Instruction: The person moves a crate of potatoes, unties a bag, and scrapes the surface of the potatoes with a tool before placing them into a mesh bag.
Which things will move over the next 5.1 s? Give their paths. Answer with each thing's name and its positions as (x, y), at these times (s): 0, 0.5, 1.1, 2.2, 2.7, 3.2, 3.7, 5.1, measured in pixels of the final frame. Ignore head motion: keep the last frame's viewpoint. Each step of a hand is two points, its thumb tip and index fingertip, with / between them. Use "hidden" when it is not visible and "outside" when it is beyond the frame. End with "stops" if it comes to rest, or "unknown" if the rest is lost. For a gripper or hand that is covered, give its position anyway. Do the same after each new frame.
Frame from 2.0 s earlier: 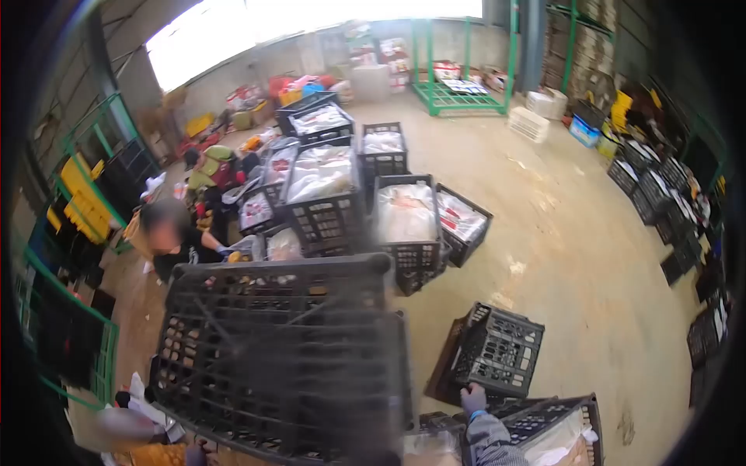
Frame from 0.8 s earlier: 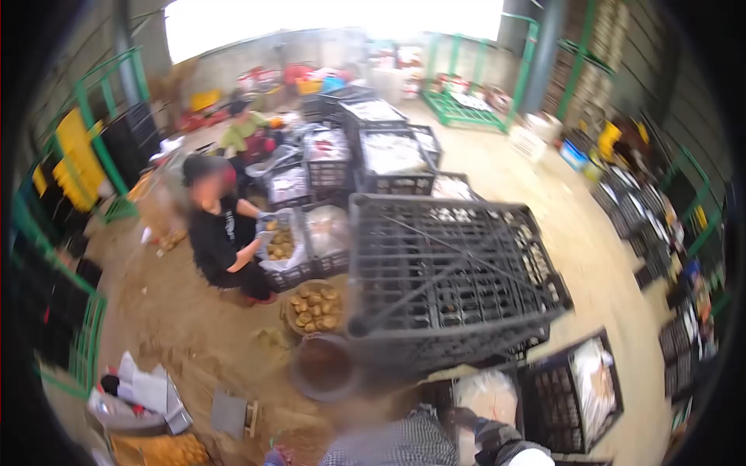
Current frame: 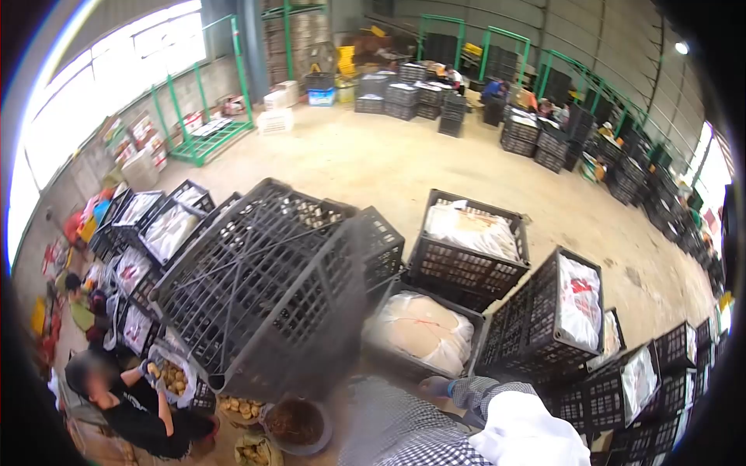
dark plastic crate of potatoes: (422, 338) (422, 338) (422, 338) (422, 338) (422, 338) (419, 348) (418, 348) (426, 401)
white liner bag: (422, 334) (422, 334) (422, 334) (422, 334) (422, 334) (424, 334) (419, 336) (425, 400)
tan paper sheet: (417, 326) (417, 326) (417, 326) (417, 326) (417, 326) (425, 320) (423, 321) (418, 391)
thin red string: (413, 320) (413, 320) (413, 320) (413, 320) (413, 320) (424, 321) (423, 323) (420, 388)
small scraper with green cord: hidden hidden hidden (370, 370) (380, 330) (387, 299) (380, 301) hidden
left hand: (302, 449)/(310, 452) (313, 444)/(322, 446) outside (369, 378)/(373, 382) (368, 359)/(369, 364) (388, 300)/(383, 302) (380, 301)/(380, 306) (360, 418)/(370, 415)
right hand: (420, 390)/(419, 388) (436, 406)/(437, 403) (448, 398)/(448, 395) (499, 423)/(495, 419) (477, 398)/(474, 397) (473, 343)/(471, 346) (470, 337)/(468, 340) (470, 355)/(471, 359)

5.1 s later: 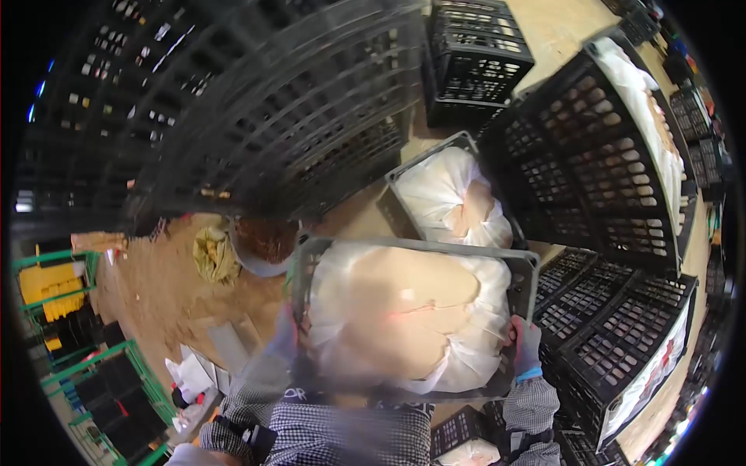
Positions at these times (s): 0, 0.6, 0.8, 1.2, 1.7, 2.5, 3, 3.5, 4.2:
dark plastic crate of potatoes: (410, 317) (343, 307) (347, 298) (353, 297) (343, 296) (304, 313) stops
white liner bag: (410, 317) (347, 306) (352, 298) (360, 299) (351, 298) stops
tan paper sheet: (402, 310) (331, 306) (338, 296) (347, 294) (337, 293) (285, 319) stops
thin red string: (408, 311) (320, 308) (327, 297) (335, 294) (324, 294) stops
small scraper with green cord: hidden hidden hidden hidden hidden (229, 300) (232, 290) (236, 294) (280, 323)
left hand: (287, 301)/(304, 304) (268, 338)/(279, 339) (277, 327)/(287, 326) (287, 321)/(295, 319) (265, 318)/(274, 317) (233, 312)/(242, 310) (226, 284)/(234, 280) (228, 291)/(238, 284) (276, 322)/(280, 317)
right hand: (516, 319)/(513, 327) (393, 263)/(396, 269) (389, 251)/(391, 258) (390, 254)/(392, 260) (379, 255)/(388, 251) (275, 369)/(279, 368) (246, 360)/(255, 351) (229, 350)/(231, 350) (285, 340)/(290, 338)

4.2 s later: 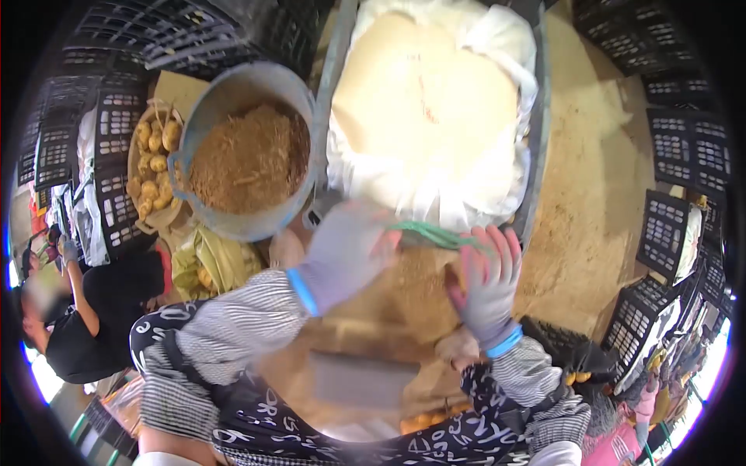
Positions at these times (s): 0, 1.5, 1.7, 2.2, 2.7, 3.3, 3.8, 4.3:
white liner bag: (431, 114) (431, 114) (431, 114) (405, 282) (424, 236) (408, 272) (386, 227) (426, 246)
tan paper sheet: (424, 99) (424, 99) (424, 99) (424, 99) (424, 99) (424, 99) (424, 99) (425, 265)
thin red string: (427, 105) (372, 298) (339, 317) (350, 312) hidden hidden hidden hidden
small scraper with green cord: (408, 232) (352, 376) (365, 367) (355, 400) (345, 436) (329, 417) (325, 412) (327, 437)
left hand: (399, 236)/(395, 219) (348, 384)/(342, 370) (369, 387)/(364, 373) (324, 444)/(321, 424) (325, 448)/(347, 445) (316, 438)/(329, 427) (304, 413)/(308, 394) (309, 436)/(309, 416)
right hand: (446, 275)/(457, 254) (332, 440)/(341, 419) outside/(355, 444) (440, 412)/(451, 396) (459, 243)/(464, 230) (450, 243)/(442, 233) (392, 37)/(399, 43) (427, 240)/(452, 199)

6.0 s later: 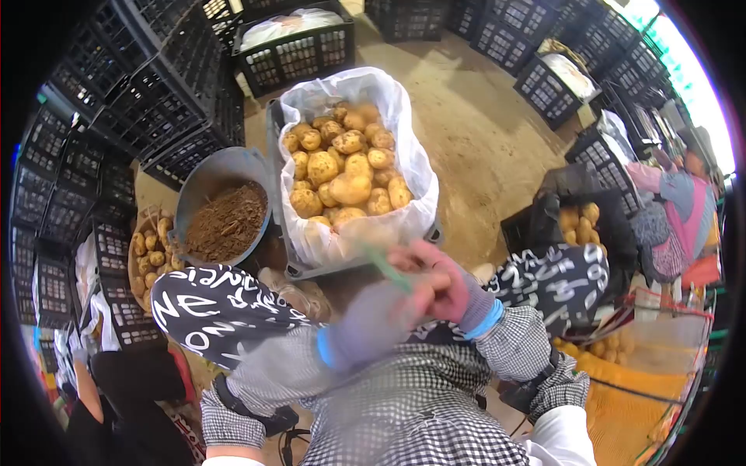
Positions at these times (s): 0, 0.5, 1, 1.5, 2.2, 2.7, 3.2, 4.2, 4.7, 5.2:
white liner bag: (354, 167) (354, 167) (357, 182) stops
small scraper with green cord: (399, 275) (424, 244) (439, 226) (509, 222) (456, 183) (456, 196) (447, 197) (564, 221) (467, 224) (463, 212)
large oval yellow potato: (351, 188) (351, 188) (351, 188) (357, 183) (422, 201) (418, 215) (422, 222) (584, 208) hidden hidden
round yellow potato: (380, 157) (380, 157) (380, 157) (380, 157) (380, 157) (380, 157) (380, 157) (379, 155) (398, 185) (416, 215)
left hand: (421, 295)/(436, 276) (412, 275)/(408, 246) (428, 264)/(427, 235) (369, 194)/(357, 165) (424, 212)/(410, 173) (422, 214)/(413, 192) (428, 241)/(422, 193) (382, 169)/(373, 148) (408, 200)/(402, 167) (430, 231)/(417, 185)
right hand: (430, 256)/(407, 239) (424, 231)/(409, 217) (447, 228)/(446, 225) (517, 172)/(519, 162) (436, 213)/(440, 188) (429, 235)/(438, 195) (431, 236)/(434, 200) (591, 213)/(575, 205) (467, 201)/(454, 188) (423, 234)/(432, 188)

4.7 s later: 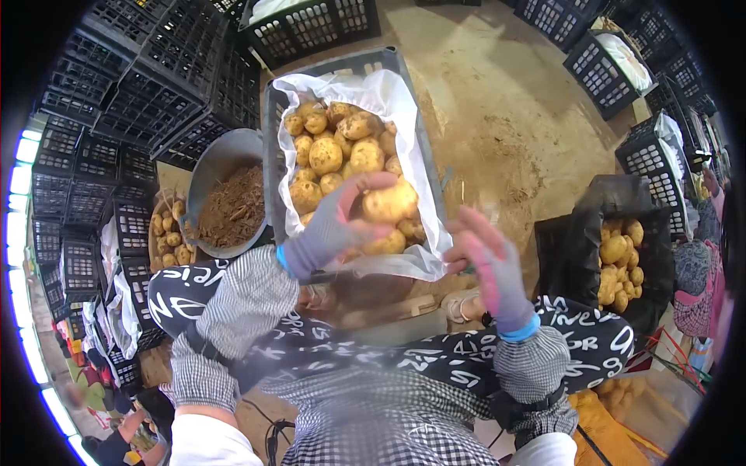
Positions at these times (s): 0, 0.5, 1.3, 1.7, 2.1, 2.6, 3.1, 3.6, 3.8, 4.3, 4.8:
small scraper with green cord: (469, 267) (467, 250) (464, 222) (467, 223) (448, 223) (597, 250) (457, 223) (445, 228) (482, 254) (457, 261) (430, 269)
round yellow potato: (389, 200) (406, 242) (410, 242) (412, 242) (406, 247) (617, 242) hidden hidden hidden hidden hidden
plump yellow potato: (348, 221) (348, 221) (348, 221) (348, 221) (348, 221) (356, 222) (410, 240) (414, 248) (496, 212) hidden hidden
left hand: (392, 231)/(394, 179) (416, 273)/(412, 205) (404, 264)/(411, 228) (380, 241)/(384, 213) (400, 248)/(411, 217) (355, 239)/(359, 203) (408, 271)/(416, 208) (410, 268)/(419, 213) (367, 213)/(360, 183) (382, 246)/(379, 223) (377, 246)/(388, 204)
right hand: (472, 239)/(463, 211) (413, 267)/(429, 214) (404, 274)/(431, 212) (407, 267)/(433, 208) (401, 268)/(413, 216) (610, 241)/(623, 230) (422, 269)/(429, 215) (428, 259)/(413, 219) (528, 220)/(496, 205) unknown

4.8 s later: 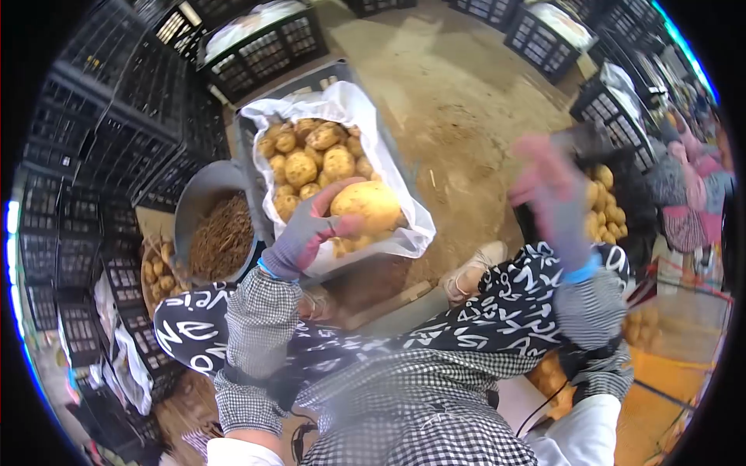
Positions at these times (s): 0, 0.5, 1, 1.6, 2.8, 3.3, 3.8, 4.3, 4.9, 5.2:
small scraper with green cord: (414, 235) (392, 247) (395, 246) (414, 250) hidden (417, 198) (418, 195) hidden hidden hidden
large oval yellow potato: (366, 206) (378, 213) (382, 212) (391, 217) hidden hidden hidden hidden hidden hidden
dirt-patched yellow potato: (360, 193) (360, 193) (360, 193) (360, 193) (362, 191) (387, 228) (381, 219) (381, 209) (383, 218) (382, 218)
left hand: (362, 218)/(364, 186) (366, 206)/(370, 191) (379, 227)/(376, 190) (375, 221)/(379, 191) (343, 170)/(380, 189) (380, 216)/(377, 213) (371, 206)/(369, 203) (379, 214)/(365, 185) (376, 224)/(369, 193) (367, 218)/(367, 194)
right hand: (533, 182)/(537, 142) (381, 238)/(389, 189) (396, 221)/(394, 194) (418, 205)/(394, 219) (683, 189)/(681, 173) (387, 261)/(394, 204) (384, 250)/(392, 197) (385, 235)/(388, 194) (383, 241)/(388, 202) (382, 243)/(387, 202)

